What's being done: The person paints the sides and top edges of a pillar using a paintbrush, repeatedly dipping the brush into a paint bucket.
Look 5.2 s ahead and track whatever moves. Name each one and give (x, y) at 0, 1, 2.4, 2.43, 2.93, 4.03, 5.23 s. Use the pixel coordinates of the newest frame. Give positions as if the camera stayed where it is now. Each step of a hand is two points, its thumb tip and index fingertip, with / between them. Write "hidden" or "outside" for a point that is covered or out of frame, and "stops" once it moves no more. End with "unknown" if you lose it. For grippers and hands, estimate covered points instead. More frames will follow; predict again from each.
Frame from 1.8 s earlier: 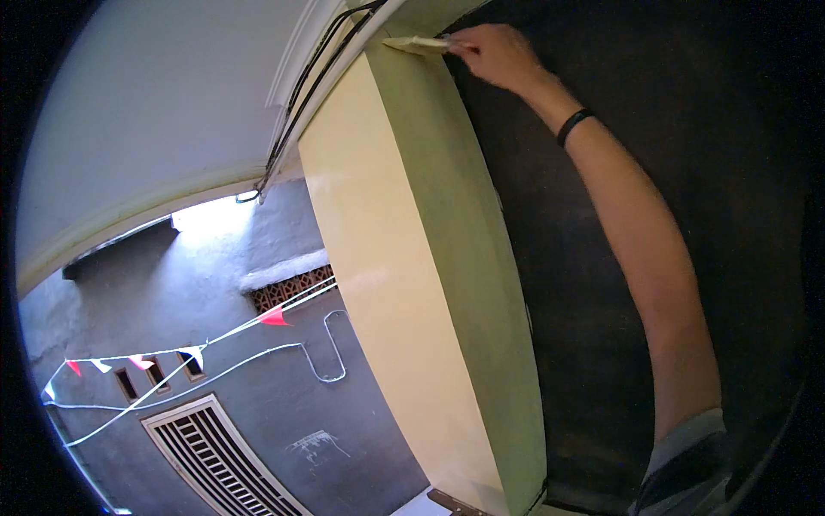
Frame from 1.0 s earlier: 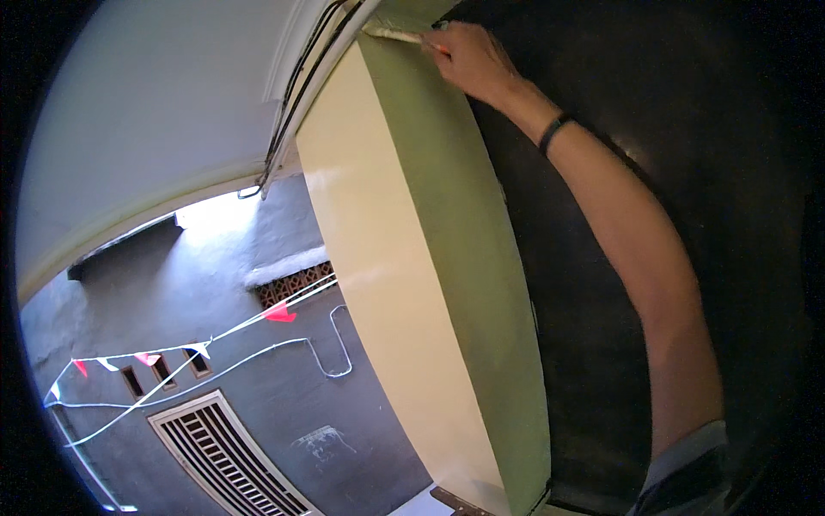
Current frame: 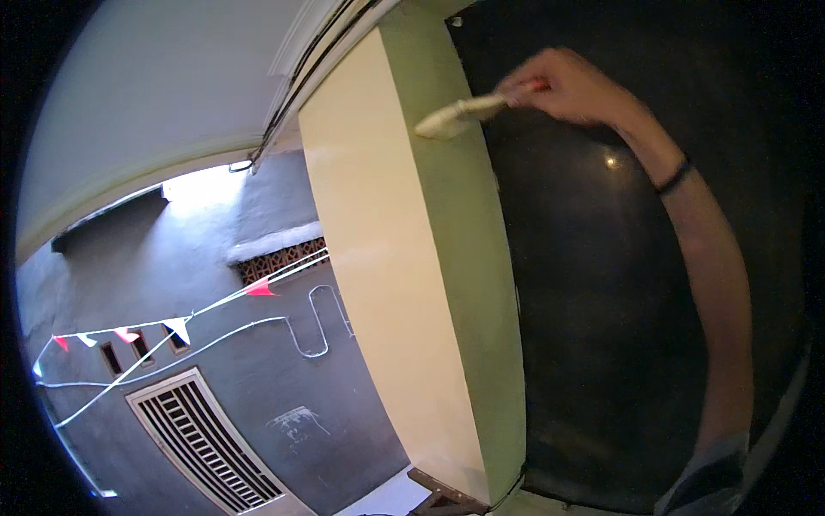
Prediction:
paintbrush with orange-tipped handle: (477, 107) (466, 62) (507, 276) (508, 252) (515, 379) (511, 86) (470, 30)
paint bucket with wire handle: hidden outside outside outside outside (417, 515) hidden
right hand: (508, 94)/(496, 82) (507, 70)/(500, 60) (547, 288)/(540, 279) (544, 267)/(536, 257) (555, 383)/(547, 372) (537, 106)/(538, 105) (493, 26)/(489, 17)

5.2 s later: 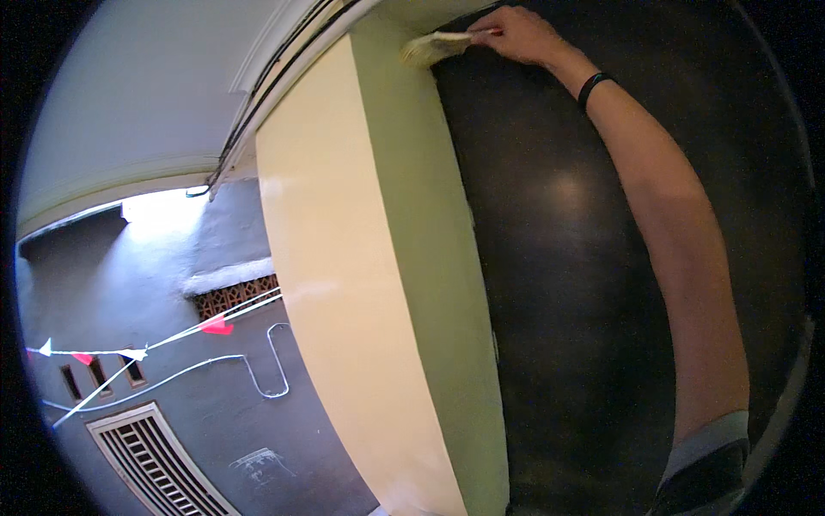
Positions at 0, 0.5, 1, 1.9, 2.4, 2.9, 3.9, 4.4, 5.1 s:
paintbrush with orange-tipped handle: (450, 44) (468, 119) (440, 65) (488, 186) (458, 51) (506, 261) (498, 197) (515, 324) (512, 324)
right hand: (474, 39)/(470, 31) (498, 114)/(490, 109) (456, 72)/(456, 64) (515, 181)/(516, 179) (487, 50)/(486, 50) (540, 250)/(533, 246) (526, 205)/(520, 200) (537, 317)/(549, 321) (532, 318)/(544, 327)

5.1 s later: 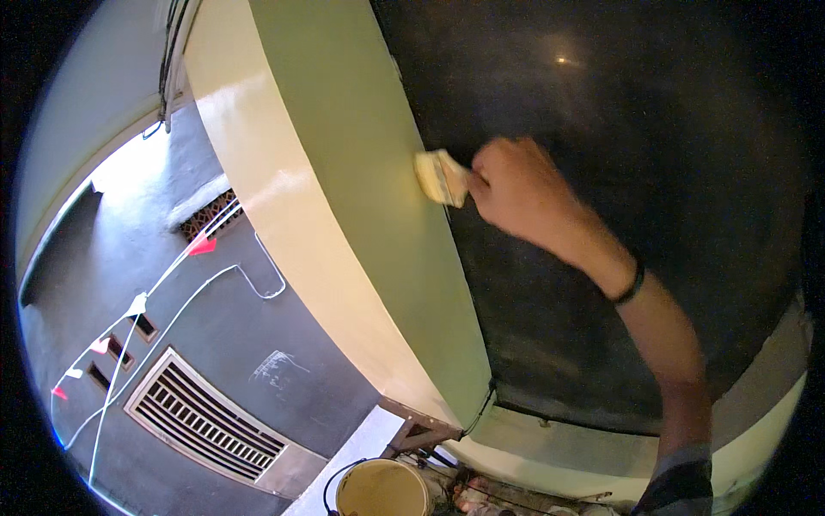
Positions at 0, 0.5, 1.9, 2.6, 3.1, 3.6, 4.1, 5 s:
paintbrush with orange-tipped handle: (449, 178) (424, 149) (448, 243) (424, 152) (428, 83) (442, 264) outside outside
paint bucket with wire handle: (383, 490) (384, 497) (387, 505) (390, 492) (396, 478) hidden hidden hidden
left hand: (356, 513)/(350, 515) (353, 514)/(351, 515) outside (359, 512)/(357, 512) (361, 497)/(357, 500) (358, 490)/(359, 497) (362, 493)/(361, 494) (351, 499)/(353, 503)
right hand: (472, 170)/(489, 181) (444, 169)/(461, 177) (488, 271)/(477, 247) (470, 171)/(458, 149) (487, 124)/(469, 106) (496, 252)/(474, 242) outside outside

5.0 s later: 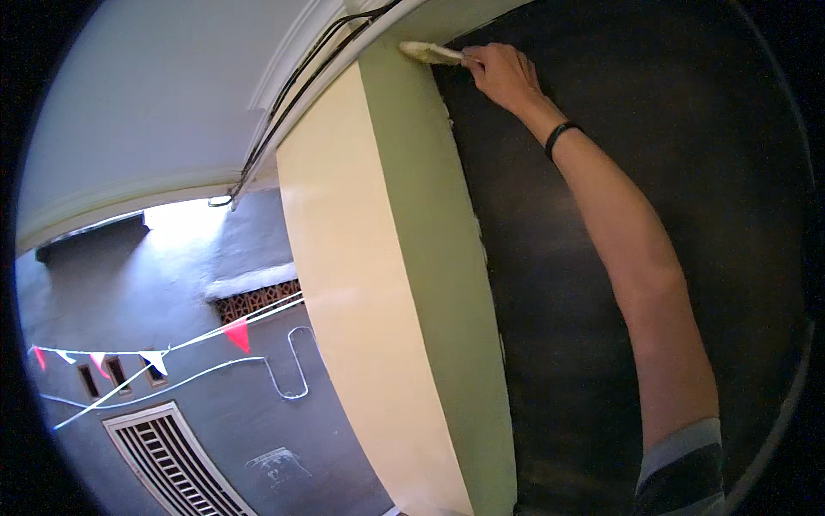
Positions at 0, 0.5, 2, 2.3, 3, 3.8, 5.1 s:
paintbrush with orange-tipped handle: (441, 54) (451, 60) (411, 48) (414, 42) (393, 39) (417, 46) (412, 42)
right hand: (470, 60)/(466, 52) (471, 68)/(471, 59) (438, 49)/(455, 61) (441, 43)/(450, 52) (424, 37)/(429, 39) (446, 44)/(448, 47) (439, 39)/(444, 43)

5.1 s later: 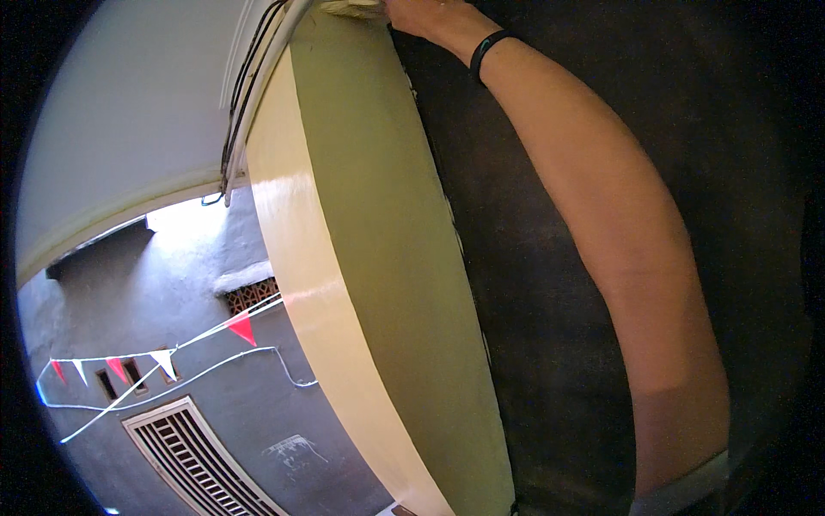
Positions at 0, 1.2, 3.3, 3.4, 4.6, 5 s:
paintbrush with orange-tipped handle: (360, 8) (411, 88) outside outside outside outside
right hand: outside/(400, 4) (441, 88)/(436, 76) outside outside outside outside

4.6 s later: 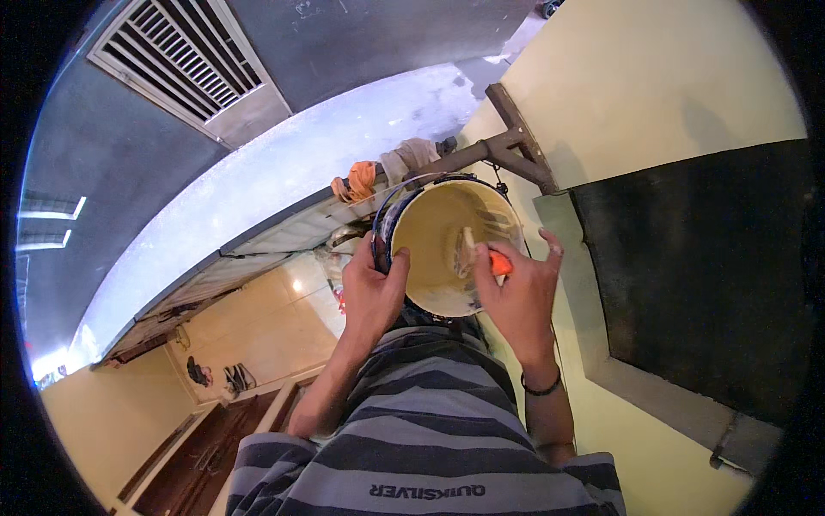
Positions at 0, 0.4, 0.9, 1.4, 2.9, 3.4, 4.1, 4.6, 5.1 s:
paintbrush with orange-tipped handle: (477, 255) (465, 261) (484, 287) (518, 324) (590, 323) (628, 256) (668, 186) (604, 208) (663, 177)
paint bucket with wire handle: (450, 246) (453, 253) (455, 262) (481, 272) (578, 291) (563, 272) (453, 292) (472, 294) (474, 291)
left hand: (403, 251)/(398, 242) (404, 258)/(397, 248) (408, 262)/(403, 246) (445, 259)/(436, 246) (557, 279)/(546, 280) (537, 272)/(529, 259) (427, 315)/(407, 300) (452, 319)/(431, 300) (448, 315)/(432, 305)
right hand: (484, 249)/(489, 253) (471, 256)/(477, 258) (512, 316)/(513, 304) (502, 365)/(521, 350) (610, 348)/(600, 341) (646, 293)/(640, 287) (686, 223)/(675, 212) (623, 225)/(615, 219) (673, 216)/(664, 204)

